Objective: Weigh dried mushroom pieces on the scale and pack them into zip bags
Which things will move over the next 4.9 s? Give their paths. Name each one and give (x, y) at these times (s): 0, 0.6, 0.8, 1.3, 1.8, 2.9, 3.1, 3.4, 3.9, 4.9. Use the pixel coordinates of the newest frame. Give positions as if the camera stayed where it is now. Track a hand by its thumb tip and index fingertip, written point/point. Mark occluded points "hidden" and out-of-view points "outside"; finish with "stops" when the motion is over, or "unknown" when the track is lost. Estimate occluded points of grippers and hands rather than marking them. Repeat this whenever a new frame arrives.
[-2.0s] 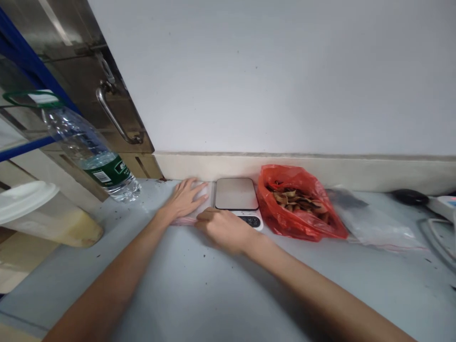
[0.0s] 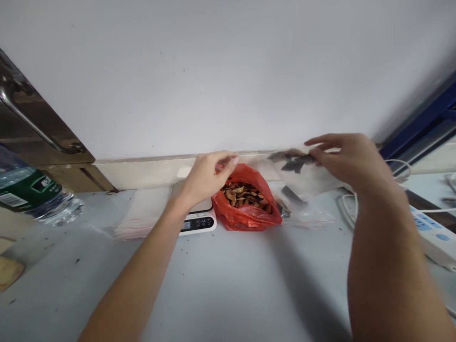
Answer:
clear zip bag with dark mushroom pieces: (299, 173) (222, 182) (205, 185) (203, 194) (202, 199) (217, 178) (228, 165) (236, 160) (235, 157) (235, 147)
left hand: (237, 159)/(240, 161) (199, 159)/(198, 149) (182, 159)/(185, 149) (216, 193)/(209, 203) (213, 195)/(210, 207) (202, 155)/(205, 154) (198, 157)/(197, 144) (210, 159)/(209, 154) (211, 147)/(207, 139) (214, 128)/(209, 115)
right hand: (309, 152)/(296, 149) (228, 179)/(239, 179) (223, 191)/(234, 194) (210, 193)/(225, 200) (210, 196)/(218, 203) (217, 197)/(214, 166) (225, 183)/(231, 141) (239, 176)/(241, 134) (261, 189)/(256, 186) (246, 169)/(251, 171)

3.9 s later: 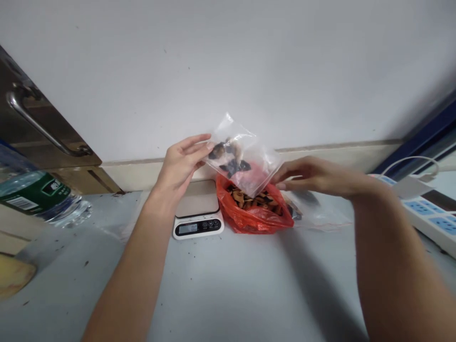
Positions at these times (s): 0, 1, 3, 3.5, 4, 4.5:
clear zip bag with dark mushroom pieces: (242, 157) (241, 146) (147, 213) stops
left hand: (218, 147)/(212, 139) (220, 127)/(215, 113) (222, 191)/(218, 191) (231, 203)/(232, 190) (230, 204)/(232, 186) (223, 185)/(226, 177)
right hand: (272, 190)/(265, 186) (255, 169)/(259, 171) (251, 204)/(240, 210) (274, 188)/(275, 182) (279, 209)/(276, 198) (286, 187)/(283, 186)

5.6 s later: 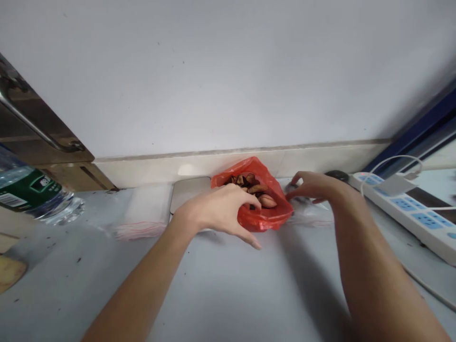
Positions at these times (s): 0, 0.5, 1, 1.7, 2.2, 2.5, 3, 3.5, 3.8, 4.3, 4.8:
clear zip bag with dark mushroom pieces: (310, 206) (300, 161) (224, 170) (211, 185) (209, 189) (207, 189) (210, 188) (208, 190) (208, 187) (221, 165) (236, 161)
left hand: (258, 237)/(256, 217) (256, 168)/(255, 156) (206, 144)/(197, 153) (220, 176)/(211, 180) (211, 190)/(212, 203) (206, 191)/(204, 205) (212, 194)/(218, 204) (209, 192)/(207, 203) (205, 180)/(206, 190) (196, 144)/(199, 145) (221, 144)/(216, 144)
right hand: (287, 194)/(287, 189) (290, 154)/(292, 159) unknown

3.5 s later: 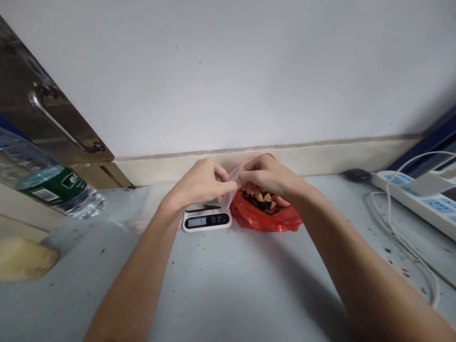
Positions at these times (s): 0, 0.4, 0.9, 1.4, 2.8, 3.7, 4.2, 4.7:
clear zip bag with dark mushroom pieces: (224, 186) (223, 184) (236, 162) (253, 157) (175, 160) (155, 210) (161, 210) (163, 207)
left hand: (224, 189)/(222, 199) (220, 177)/(222, 187) (211, 141)/(213, 142) (236, 141)/(230, 141) (155, 163)/(150, 174) (168, 202)/(175, 192) (176, 200)/(181, 189) (193, 180)/(194, 177)
right hand: (243, 182)/(251, 190) (244, 171)/(236, 171) (235, 183)/(233, 142) (296, 179)/(282, 151) (203, 153)/(200, 150) (161, 232)/(157, 240) (163, 237)/(158, 240) (216, 196)/(206, 199)

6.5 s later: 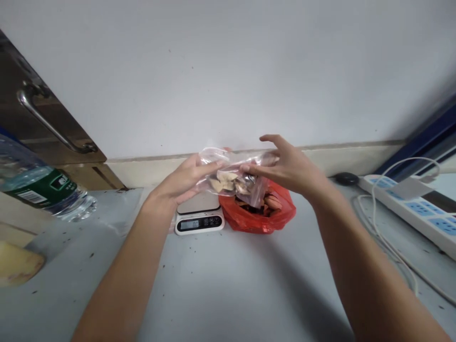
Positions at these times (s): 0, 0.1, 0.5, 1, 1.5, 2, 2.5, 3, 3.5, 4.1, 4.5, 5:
clear zip bag with pale mushroom pieces: (234, 177) (228, 169) (219, 173) (219, 187) (219, 182) (232, 158) (245, 153) (252, 149) (231, 166) (204, 173) (147, 210) (154, 213)
left hand: (233, 163)/(232, 153) (223, 154)/(224, 144) (201, 160)/(197, 145) (234, 193)/(228, 204) (204, 177)/(205, 189) (200, 145)/(200, 136) (225, 148)/(222, 147) (241, 138)/(240, 140) (222, 140)/(215, 150) (181, 157)/(175, 163) (133, 181)/(124, 197) (161, 204)/(164, 195)
right hand: (237, 170)/(254, 145) (241, 163)/(249, 160) (239, 179)/(253, 184) (219, 190)/(235, 191) (242, 172)/(252, 172) (231, 175)/(237, 132) (277, 190)/(261, 189) (270, 179)/(265, 169) (249, 155)/(261, 158) (211, 166)/(218, 166) (144, 209)/(140, 212) (152, 234)/(146, 235)

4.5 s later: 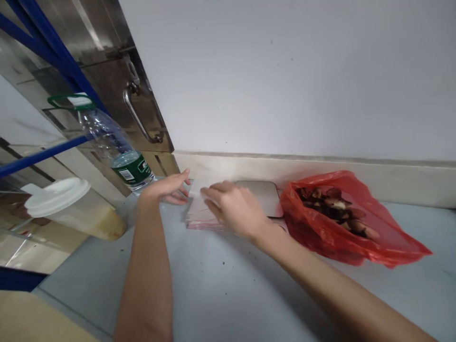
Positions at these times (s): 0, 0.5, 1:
left hand: (199, 171)/(188, 185) (219, 197)/(218, 188) (229, 197)/(222, 177)
right hand: (210, 199)/(204, 202) (210, 224)/(202, 224) (291, 192)/(272, 195)

